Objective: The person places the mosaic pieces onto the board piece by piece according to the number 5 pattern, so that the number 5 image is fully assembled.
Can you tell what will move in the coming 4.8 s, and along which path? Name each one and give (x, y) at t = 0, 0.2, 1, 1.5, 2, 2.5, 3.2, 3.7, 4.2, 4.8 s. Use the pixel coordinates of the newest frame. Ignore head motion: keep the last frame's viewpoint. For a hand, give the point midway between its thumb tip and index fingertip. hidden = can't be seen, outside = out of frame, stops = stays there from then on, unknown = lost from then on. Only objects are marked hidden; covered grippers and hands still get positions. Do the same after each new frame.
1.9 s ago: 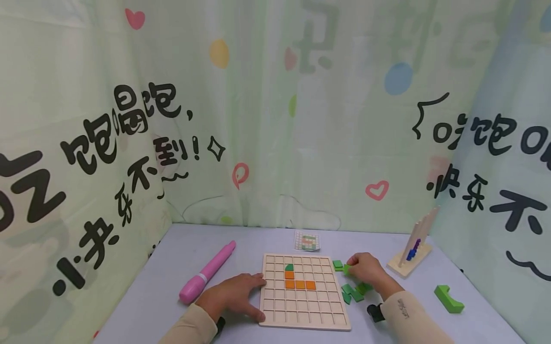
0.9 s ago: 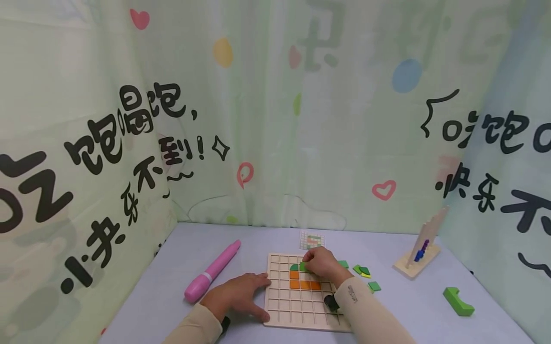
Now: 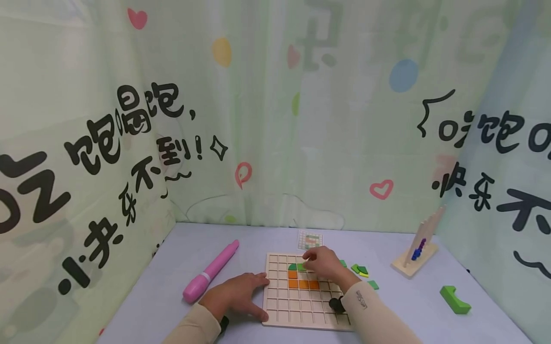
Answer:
light green square tile: hidden hidden hidden (355, 266) (353, 266) (335, 263) (313, 266) stops
right hand: (311, 259) (320, 255) (360, 261) (362, 265) (359, 262) (342, 259) (321, 261) (317, 261) (317, 261) (324, 257)

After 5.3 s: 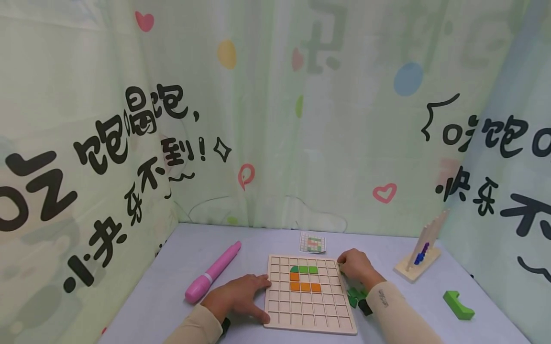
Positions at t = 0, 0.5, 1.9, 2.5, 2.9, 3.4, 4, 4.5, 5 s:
light green square tile: (344, 272) (344, 272) (334, 268) (323, 270) stops
right hand: (346, 263) (352, 266) (339, 262) (329, 264) (329, 265) (331, 264) (351, 267) (371, 274) (375, 276)

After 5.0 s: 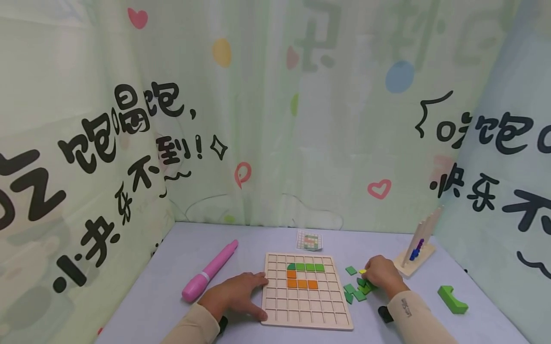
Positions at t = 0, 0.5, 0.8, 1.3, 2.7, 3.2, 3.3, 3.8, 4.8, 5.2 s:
yellow quarter-circle tile: (363, 271) (362, 269) (348, 268) (325, 281) (322, 285) stops
green square tile: (350, 289) (350, 289) (350, 289) (350, 289) (350, 289) (350, 289) (350, 289) (350, 288) (337, 287) (325, 293)
right hand: (371, 272) (365, 269) (353, 268) (332, 277) (334, 275) (352, 281) (353, 283) (355, 285) (343, 284) (333, 288)

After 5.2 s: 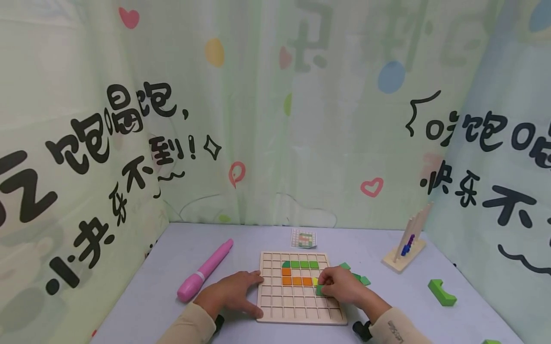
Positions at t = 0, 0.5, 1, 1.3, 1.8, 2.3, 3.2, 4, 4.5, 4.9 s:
green square tile: (344, 267) (344, 267) (344, 267) (344, 267) (344, 267) (341, 267) (324, 288) (321, 300) stops
right hand: (327, 285) (324, 286) (326, 285) (340, 275) (353, 264) (350, 266) (331, 285) (327, 296) (326, 297) (333, 289)

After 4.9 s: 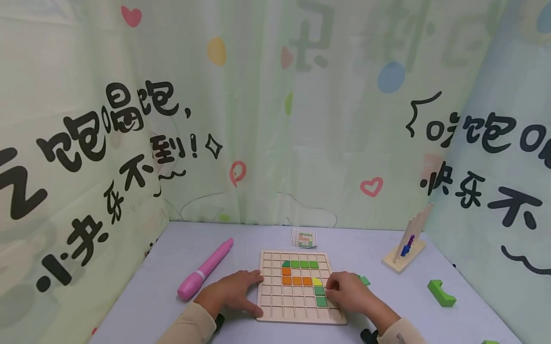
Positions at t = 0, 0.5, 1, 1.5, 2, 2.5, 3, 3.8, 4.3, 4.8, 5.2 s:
dark green quarter-circle tile: (355, 277) (354, 277) (354, 277) (344, 281) (324, 305) (321, 311) stops
green square tile: (365, 281) (365, 281) (365, 281) (365, 281) (365, 281) (365, 281) (365, 281) (365, 281) (365, 281) (362, 279) (351, 280)
right hand: (333, 288) (358, 273) (361, 275) (349, 276) (331, 300) (327, 305) (325, 307) (347, 286) (373, 278) (370, 279) (358, 277)

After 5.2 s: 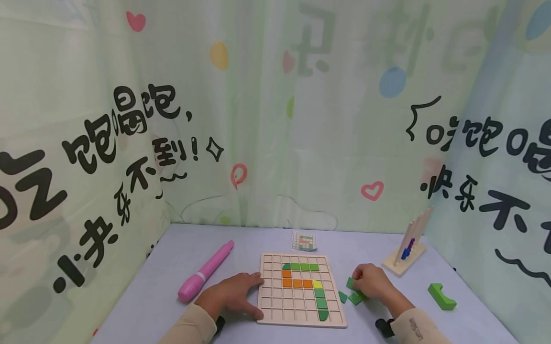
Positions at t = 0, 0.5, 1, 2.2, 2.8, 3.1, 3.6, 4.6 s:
green square tile: (351, 283) (321, 292) (312, 309) (313, 315) stops
green square tile: (356, 298) (356, 298) (356, 298) (356, 298) (356, 298) (354, 297) (353, 297) (310, 309)
right hand: (359, 280) (331, 288) (321, 304) (324, 297) (356, 293) (356, 295) (356, 293) (316, 304)

